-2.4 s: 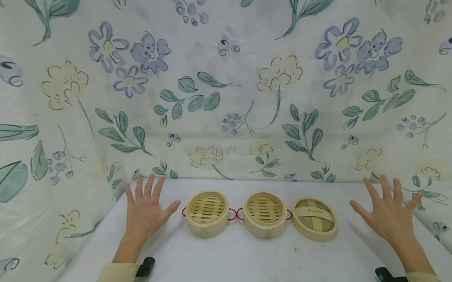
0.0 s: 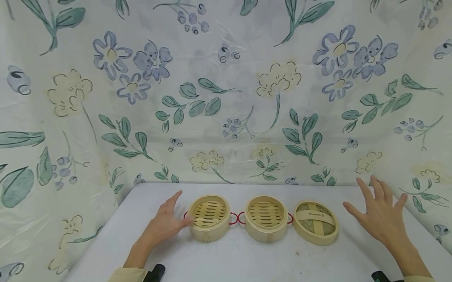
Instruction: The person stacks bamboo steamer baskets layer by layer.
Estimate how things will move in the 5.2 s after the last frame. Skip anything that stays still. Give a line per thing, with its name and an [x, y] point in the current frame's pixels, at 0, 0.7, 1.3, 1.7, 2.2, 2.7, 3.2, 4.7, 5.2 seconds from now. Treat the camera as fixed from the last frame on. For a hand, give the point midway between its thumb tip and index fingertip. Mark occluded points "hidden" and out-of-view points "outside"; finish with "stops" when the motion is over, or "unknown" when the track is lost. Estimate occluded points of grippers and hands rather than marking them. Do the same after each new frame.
bamboo steamer basket with red handles: [266, 217] [266, 217] [266, 217] [266, 217] [266, 217] [266, 217] [265, 217] [261, 209] [238, 199]
left hand: [178, 202] [189, 210] [192, 212] unknown
right hand: [337, 188] [327, 191] [304, 199] [291, 205] [277, 208] [262, 210] [258, 214] [256, 204] [234, 195]

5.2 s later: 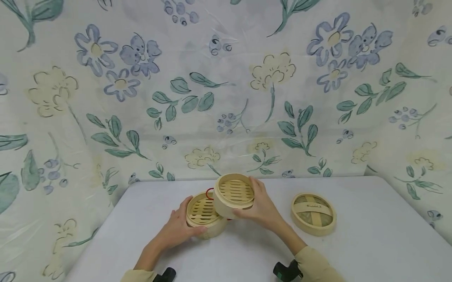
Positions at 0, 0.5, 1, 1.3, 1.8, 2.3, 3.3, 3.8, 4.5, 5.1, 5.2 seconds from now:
bamboo steamer basket with red handles: [234, 195] [220, 197] [203, 200] stops
left hand: [190, 209] [189, 209] [192, 210] [190, 209] [188, 210] [190, 211] [193, 213] [194, 215] stops
right hand: [230, 191] [215, 192] [199, 195] [199, 195] [197, 197] [197, 198] [199, 199] [216, 191] [241, 183] [278, 200] [283, 202]

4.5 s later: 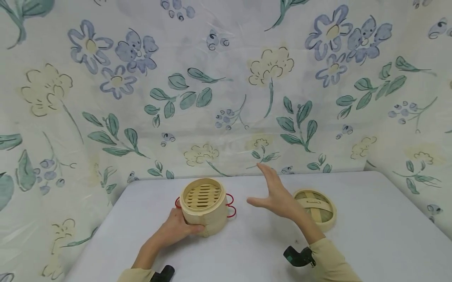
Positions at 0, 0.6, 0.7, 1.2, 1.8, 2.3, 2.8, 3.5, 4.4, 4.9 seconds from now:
woven bamboo steamer lid: [314, 209] [314, 209] [314, 209] [314, 209] [312, 208] [312, 208] [312, 208] [298, 210] [274, 196] [256, 182]
right hand: [240, 181] [277, 197] [283, 199] [293, 205] [292, 205] [291, 204] [291, 204] [277, 206] [254, 191] [237, 178]

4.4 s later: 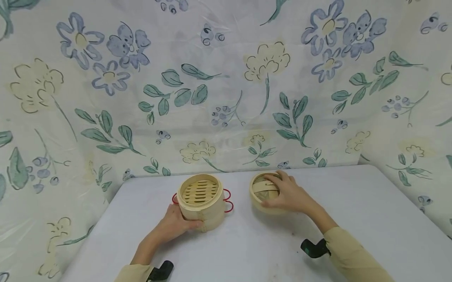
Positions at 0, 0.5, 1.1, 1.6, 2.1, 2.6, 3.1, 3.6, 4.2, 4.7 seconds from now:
woven bamboo steamer lid: [270, 192] [252, 179] [234, 172] [210, 168] [195, 181] [193, 185] [195, 186] stops
right hand: [251, 187] [234, 174] [216, 167] [193, 163] [176, 176] [175, 182] [176, 182] stops

